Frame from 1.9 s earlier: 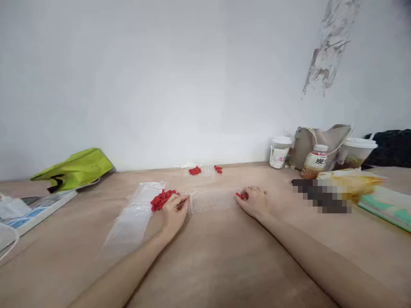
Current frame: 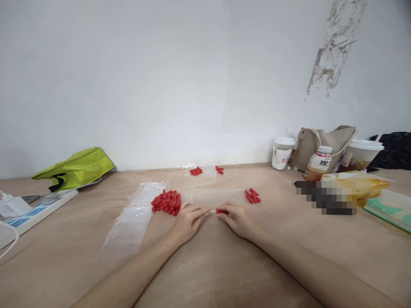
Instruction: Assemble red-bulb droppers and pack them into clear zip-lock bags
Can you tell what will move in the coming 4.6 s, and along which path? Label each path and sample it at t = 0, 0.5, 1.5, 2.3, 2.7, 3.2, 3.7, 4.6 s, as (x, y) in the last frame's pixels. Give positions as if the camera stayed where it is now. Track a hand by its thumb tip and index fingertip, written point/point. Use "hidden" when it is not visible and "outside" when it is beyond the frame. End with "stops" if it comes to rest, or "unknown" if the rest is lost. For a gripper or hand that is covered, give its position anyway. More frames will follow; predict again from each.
red rubber bulb: (221, 211) (222, 214) (224, 212) (224, 215) (224, 216) (224, 200) (256, 181) (242, 187)
clear glass dropper tube: (209, 211) (210, 214) (212, 213) (212, 216) (212, 216) (212, 209) (245, 188) (247, 197)
left hand: (205, 214)/(212, 211) (208, 218)/(214, 215) (206, 217)/(208, 214) (206, 219)/(207, 222) (206, 219)/(206, 223) (207, 215)/(208, 221) (202, 214)/(204, 212) (199, 211)/(199, 212)
right hand: (220, 215)/(214, 213) (221, 215)/(215, 216) (220, 215)/(220, 215) (219, 217)/(221, 218) (219, 218)/(218, 218) (220, 206)/(223, 204) (252, 183)/(254, 180) (253, 188)/(256, 193)

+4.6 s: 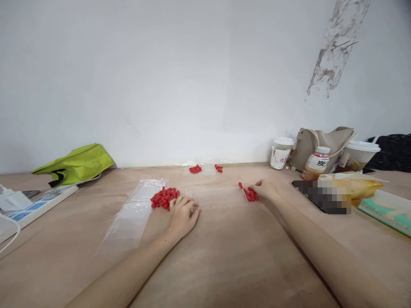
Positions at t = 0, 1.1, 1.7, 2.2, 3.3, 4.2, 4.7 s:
red rubber bulb: (250, 189) (229, 198) (223, 205) (220, 210) (221, 213) stops
clear glass dropper tube: hidden (192, 201) (204, 204) (208, 211) (210, 214) stops
left hand: (198, 208)/(198, 209) (191, 196)/(184, 198) (200, 204)/(199, 207) (203, 213)/(206, 212) (207, 217)/(211, 216) stops
right hand: (251, 186)/(254, 191) (228, 202)/(225, 196) (224, 208)/(219, 204) (221, 214)/(215, 212) (220, 215)/(216, 217) stops

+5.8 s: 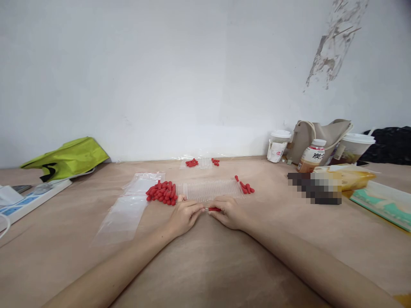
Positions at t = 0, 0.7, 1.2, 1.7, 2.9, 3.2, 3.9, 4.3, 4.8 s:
red rubber bulb: (215, 209) (223, 181) (234, 172) (231, 178) stops
clear glass dropper tube: (204, 209) (212, 194) (237, 185) (236, 188) stops
red rubber bulb: hidden hidden hidden (247, 186) (220, 197) (221, 197) (216, 199) (215, 204) (214, 206)
clear glass dropper tube: hidden hidden hidden hidden (188, 194) (189, 195) (201, 204) (202, 205) (203, 206)
left hand: (204, 209)/(206, 212) (199, 201)/(200, 192) (201, 203)/(201, 198) (201, 204)/(202, 201) (187, 187)/(180, 189) (187, 187)/(181, 189) (192, 204)/(196, 207) (196, 206)/(197, 209) (197, 207)/(198, 213)
right hand: (211, 212)/(205, 210) (218, 184)/(219, 179) (233, 176)/(232, 173) (244, 178)/(248, 182) (222, 199)/(222, 203) (221, 200)/(219, 195) (217, 202)/(213, 202) (216, 207)/(211, 207) (213, 209)/(207, 209)

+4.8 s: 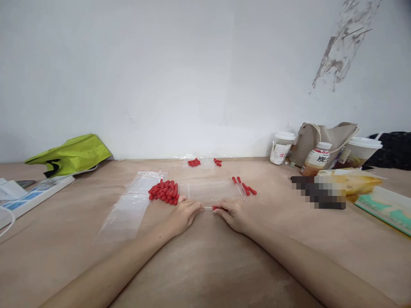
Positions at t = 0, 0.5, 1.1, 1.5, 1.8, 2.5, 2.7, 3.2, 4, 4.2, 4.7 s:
red rubber bulb: (217, 207) (219, 210) (218, 209) (243, 171) (246, 170) (240, 180) stops
clear glass dropper tube: (206, 207) (208, 210) (207, 210) (230, 190) (247, 183) (244, 190) stops
red rubber bulb: hidden hidden hidden hidden (253, 192) (254, 192) (254, 192) (258, 189) (217, 203) (218, 209) (218, 212)
clear glass dropper tube: hidden hidden hidden hidden hidden hidden (187, 195) (191, 196) (197, 204) (206, 209) (207, 211)
left hand: (199, 208)/(201, 213) (202, 210)/(202, 217) (204, 211)/(205, 214) (200, 207)/(202, 201) (201, 208)/(203, 205) (187, 200)/(188, 199) (185, 197)/(184, 195) (190, 188)/(184, 188) (189, 204)/(191, 207) (195, 211)/(203, 210) (196, 212)/(207, 212)
right hand: (216, 210)/(210, 210) (214, 214)/(213, 214) (214, 214)/(210, 212) (237, 175)/(236, 166) (244, 174)/(243, 171) unknown

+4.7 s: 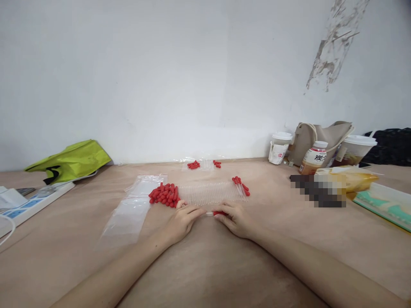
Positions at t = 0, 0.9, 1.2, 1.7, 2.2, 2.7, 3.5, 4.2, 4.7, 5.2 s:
red rubber bulb: (218, 213) (221, 218) (219, 219) (222, 200) (247, 171) (243, 175) (242, 178) stops
clear glass dropper tube: (207, 213) (209, 217) (208, 219) (210, 208) (247, 184) (244, 188) stops
red rubber bulb: hidden hidden hidden (246, 188) (246, 188) (246, 188) (249, 189) (221, 205) (222, 213) (223, 210)
left hand: (197, 214)/(208, 213) (202, 217)/(211, 216) (205, 219)/(211, 217) (205, 217)/(209, 206) (201, 211)/(205, 207) (202, 212)/(206, 211) (202, 211)/(205, 212) (189, 198)/(187, 196) (196, 192)/(191, 190) unknown
right hand: (218, 216)/(211, 214) (217, 221)/(213, 219) (215, 222)/(211, 221) (217, 203)/(217, 197) (244, 174)/(243, 170) (239, 177)/(239, 173) (247, 187)/(252, 190) (225, 208)/(220, 203) (225, 216)/(219, 213) (226, 214)/(218, 212)

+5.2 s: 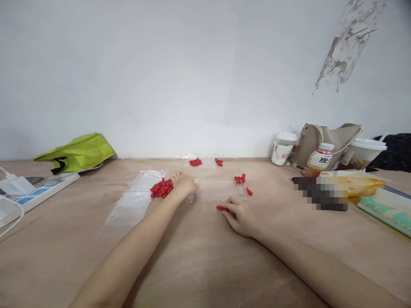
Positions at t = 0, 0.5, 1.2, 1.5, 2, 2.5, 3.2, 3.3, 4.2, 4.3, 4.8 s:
red rubber bulb: (222, 208) (220, 206) (220, 209) (220, 211) (221, 214) (221, 216) (219, 215) (220, 212) (241, 172) (243, 174) (244, 177)
clear glass dropper tube: (200, 198) (207, 205) (211, 209) (210, 211) (210, 213) (209, 216) (208, 215) (209, 213) (243, 185) (244, 186) (245, 189)
right hand: (225, 212)/(217, 209) (221, 209)/(217, 208) (220, 211)/(213, 209) (219, 213)/(214, 213) (218, 217)/(216, 218) (216, 218)/(217, 220) (214, 220)/(213, 217) (215, 219)/(213, 213) (238, 174)/(239, 173) (239, 174)/(241, 172) (249, 191)/(252, 189)

